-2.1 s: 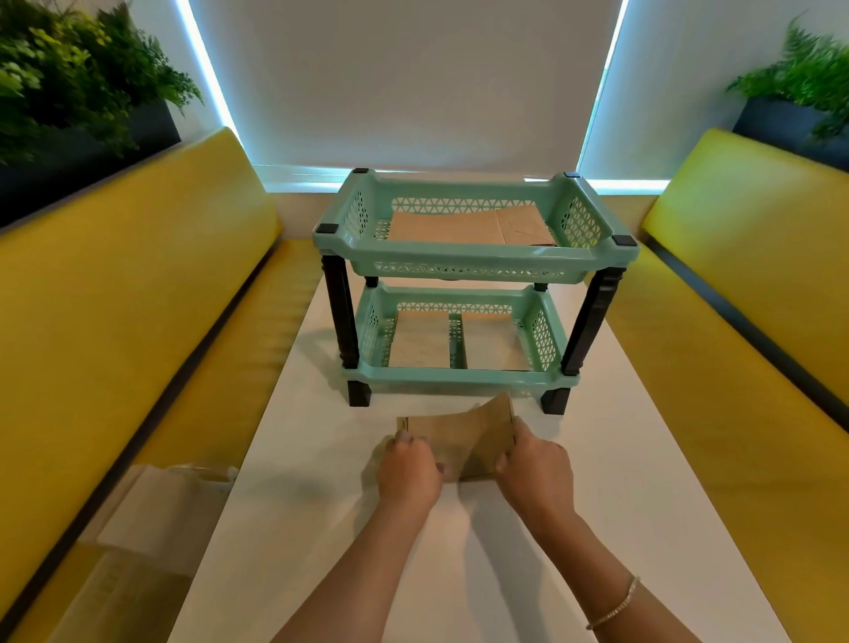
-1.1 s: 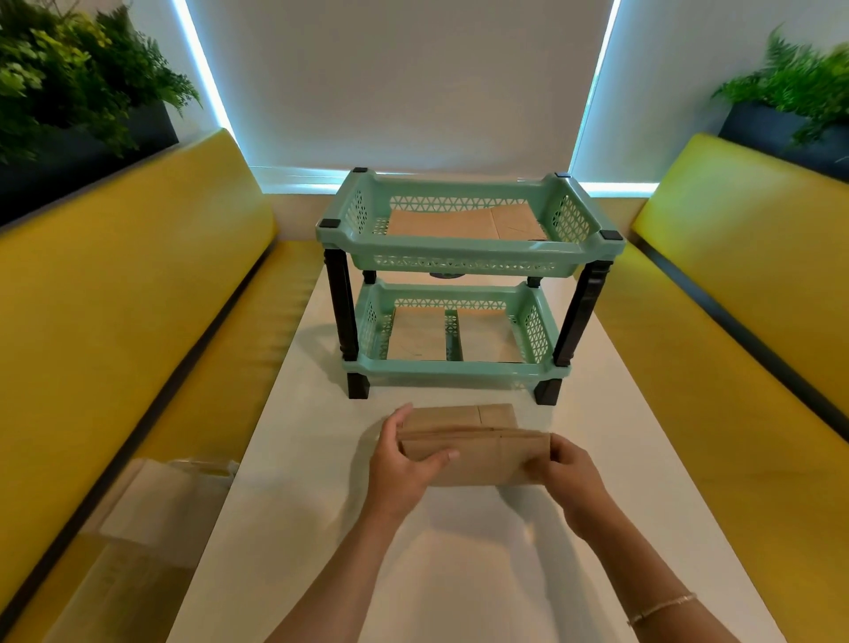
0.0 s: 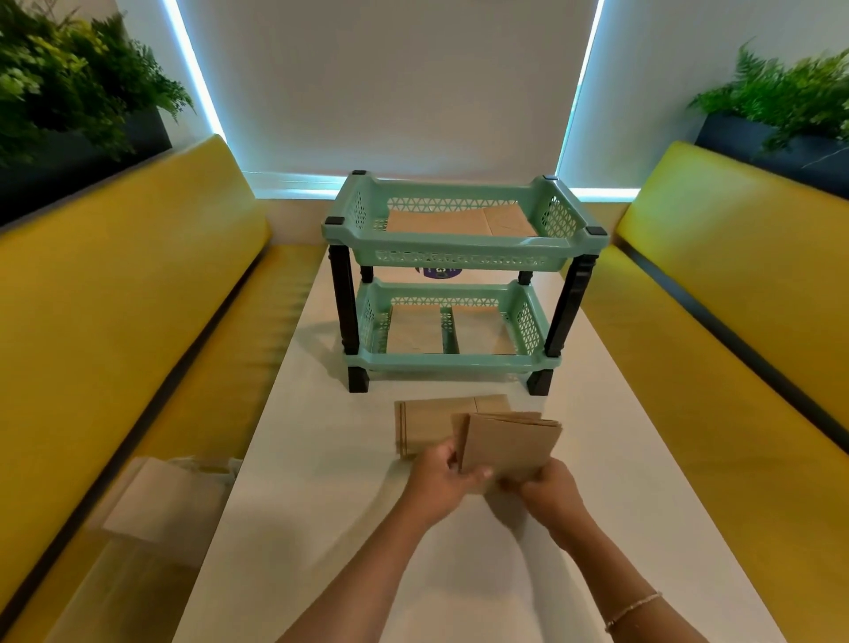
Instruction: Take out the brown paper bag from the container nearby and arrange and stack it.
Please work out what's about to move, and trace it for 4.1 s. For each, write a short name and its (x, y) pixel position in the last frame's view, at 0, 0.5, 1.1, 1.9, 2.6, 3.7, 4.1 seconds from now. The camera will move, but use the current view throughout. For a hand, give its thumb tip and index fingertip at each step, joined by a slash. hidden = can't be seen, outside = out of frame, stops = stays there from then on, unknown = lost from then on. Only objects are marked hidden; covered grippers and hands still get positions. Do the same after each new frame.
small brown paper bag bundle: (507, 447) (505, 452) (488, 406) (481, 323) (478, 329) (485, 329) (485, 329)
small brown paper bag bundle: (438, 420) (438, 420) (438, 420) (438, 420) (438, 420) (458, 404) (449, 401)
left hand: (495, 469)/(487, 441) (485, 475)/(474, 448) (474, 443)/(467, 431) (475, 323)/(467, 316) (476, 332)/(469, 333) (422, 433)/(418, 421) (419, 434)/(417, 426)
right hand: (499, 484)/(503, 463) (487, 484)/(498, 453) (515, 450)/(511, 427) (502, 325)/(513, 305) (504, 341)/(513, 319) (491, 420)/(498, 384) (483, 423)/(488, 383)

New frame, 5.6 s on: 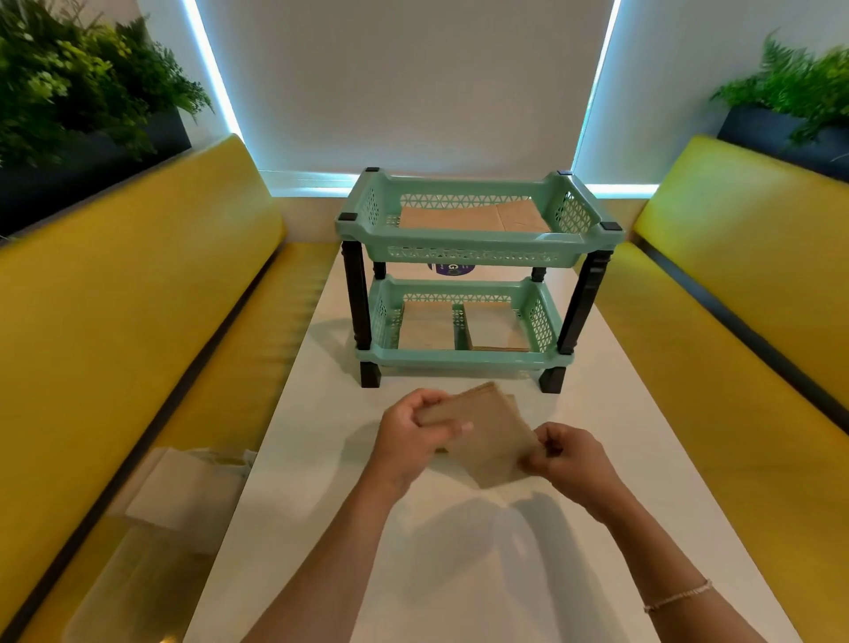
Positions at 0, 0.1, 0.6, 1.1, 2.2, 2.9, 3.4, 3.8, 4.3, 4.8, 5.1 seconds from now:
small brown paper bag bundle: (480, 432) (492, 428) (492, 442) (493, 436) (435, 310) (426, 317) stops
small brown paper bag bundle: hidden hidden (465, 402) (465, 402) (465, 402) (465, 402) (465, 402) (466, 412) (467, 425) (490, 412) (487, 426)
left hand: (470, 429)/(456, 404) (487, 423)/(474, 400) (489, 473)/(480, 442) (445, 423)/(453, 407) (418, 318)/(417, 325) (414, 334)/(401, 341) (420, 320)/(408, 314) (435, 414)/(409, 401) (443, 439)/(405, 408) (472, 420)/(436, 396) (465, 435)/(445, 410)
right hand: (524, 459)/(525, 457) (514, 467)/(515, 460) (493, 477)/(488, 464) (530, 463)/(534, 443) (456, 319)/(452, 309) (439, 327)/(453, 306) (459, 329)/(458, 316) (510, 410)/(526, 400) (492, 441)/(499, 427) (508, 427)/(515, 403) (513, 433)/(519, 407)

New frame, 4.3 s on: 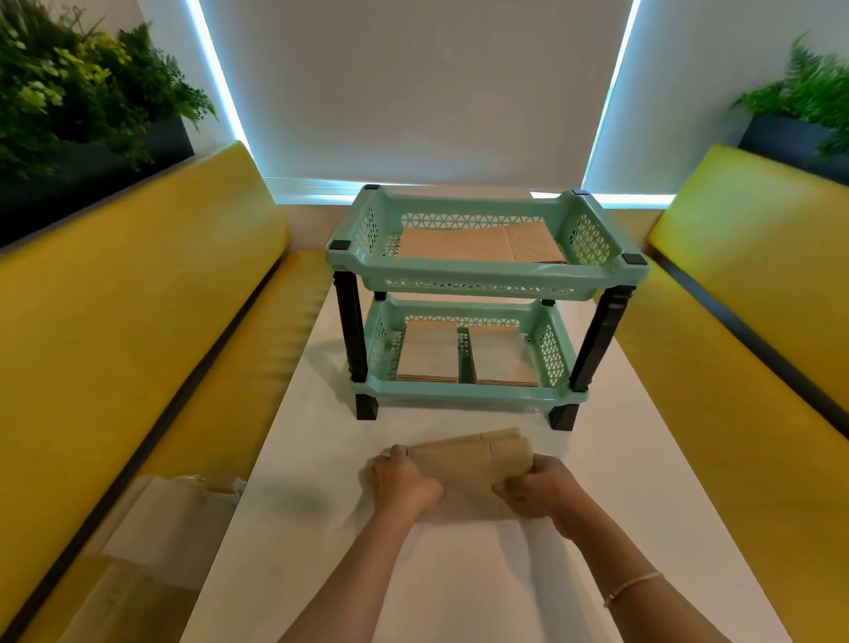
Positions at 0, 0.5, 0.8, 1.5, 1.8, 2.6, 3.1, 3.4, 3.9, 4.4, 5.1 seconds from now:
small brown paper bag bundle: (470, 473) (495, 465) (491, 480) (497, 451) (504, 455) (507, 448) (503, 455) (495, 368) (503, 345) stops
left hand: (443, 483)/(403, 445) (475, 467)/(436, 436) (466, 483)/(446, 454) (474, 433)/(462, 427) (495, 468)/(483, 443) (461, 443)/(466, 426) (453, 441)/(459, 428) (469, 388)/(463, 380) (488, 361)/(473, 355) (490, 360)/(482, 356) (488, 361)/(481, 356)
right hand: (497, 488)/(505, 470) (515, 477)/(523, 451) (521, 482)/(527, 452) (535, 459)/(527, 454) (512, 489)/(504, 463) (543, 469)/(561, 454) (534, 468)/(539, 450) (514, 402)/(514, 369) (526, 345)/(529, 332) (520, 350)/(529, 339) (521, 355)/(533, 347)

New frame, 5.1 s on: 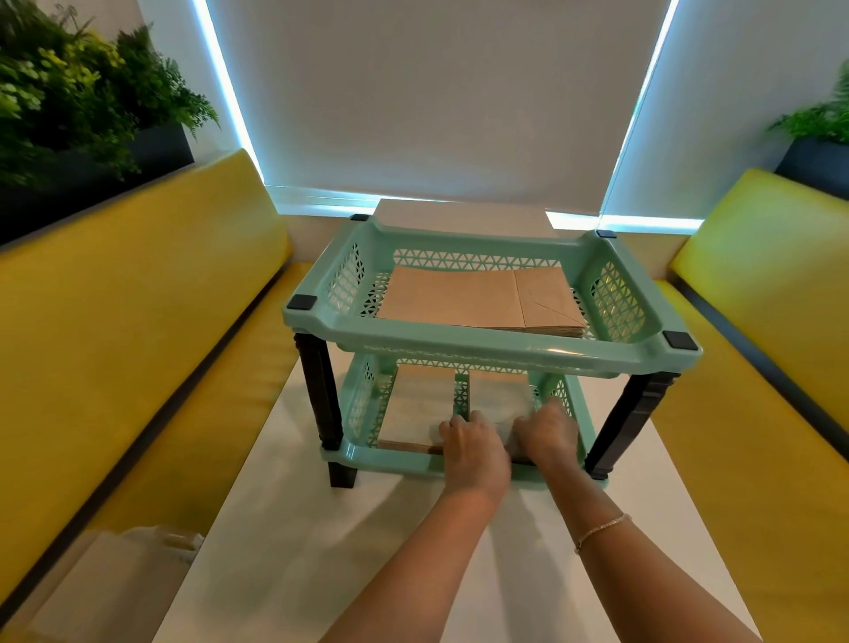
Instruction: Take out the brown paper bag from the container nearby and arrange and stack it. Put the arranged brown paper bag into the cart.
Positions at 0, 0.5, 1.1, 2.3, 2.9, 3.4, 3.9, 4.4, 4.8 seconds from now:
large brown paper bag stack: (111, 587) (111, 587) (102, 611) outside outside outside outside stops
large brown paper bag bundle: hidden hidden hidden (14, 536) (438, 608) (459, 575) (453, 576) (463, 588) outside
left hand: (487, 429)/(479, 419) (371, 433)/(378, 419) (41, 634)/(10, 624) outside (372, 627)/(360, 605) (416, 590)/(389, 576) (414, 598)/(388, 582) (426, 598)/(353, 522) outside
right hand: (526, 420)/(542, 408) (417, 434)/(417, 423) (150, 534)/(143, 536) (98, 576)/(203, 499) (488, 608)/(515, 573) (517, 588)/(549, 550) (524, 583)/(531, 538) (553, 620)/(543, 593) outside

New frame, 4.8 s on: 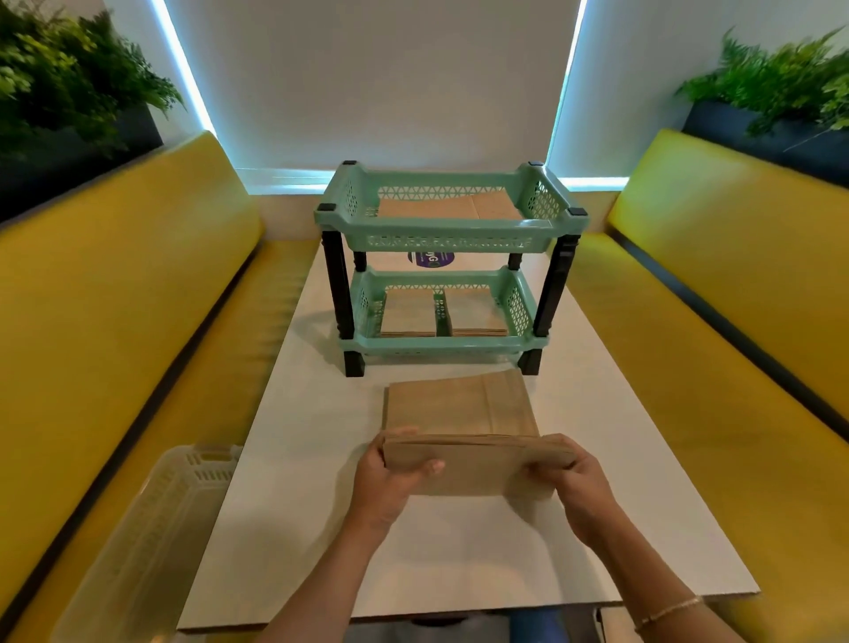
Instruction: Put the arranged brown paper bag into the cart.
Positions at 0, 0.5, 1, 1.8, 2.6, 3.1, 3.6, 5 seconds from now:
large brown paper bag bundle: (475, 463) (476, 472) (495, 445) (486, 471) (478, 411) (466, 118) (446, 165) (448, 202)
left hand: (441, 469)/(421, 436) (437, 488)/(423, 463) (491, 462)/(475, 436) (446, 477)/(430, 445) (460, 414)/(464, 385) (472, 160)/(461, 150) (389, 168)/(380, 162) (465, 279)/(462, 272)
right hand: (531, 474)/(525, 453) (533, 468)/(533, 451) (505, 483)/(497, 462) (529, 485)/(531, 461) (524, 383)/(538, 364) (511, 208)/(509, 200) (504, 171)/(501, 174) (515, 302)/(515, 292)

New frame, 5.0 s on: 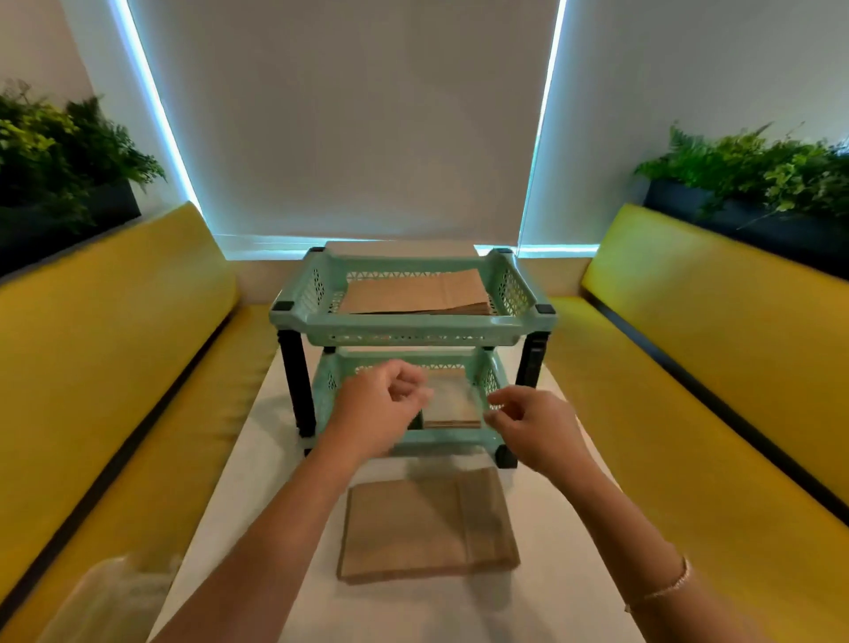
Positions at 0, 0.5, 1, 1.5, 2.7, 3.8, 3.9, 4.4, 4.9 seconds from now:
large brown paper bag bundle: (426, 522) (423, 528) (413, 525) (424, 543) (453, 641) (445, 623) outside (439, 615) (400, 298)
left hand: (430, 386)/(427, 377) (412, 562)/(405, 543) (402, 569)/(400, 544) (409, 555)/(342, 507) outside/(388, 602) (388, 605)/(376, 575) (398, 629)/(391, 598) (405, 578)/(411, 559) (415, 344)/(406, 333)
right hand: (484, 408)/(485, 393) (486, 522)/(491, 526) (458, 522)/(462, 501) (482, 573)/(475, 530) (511, 623)/(518, 598) (527, 630)/(536, 616) (521, 642)/(517, 623) (497, 586)/(492, 567) (435, 415)/(440, 408)

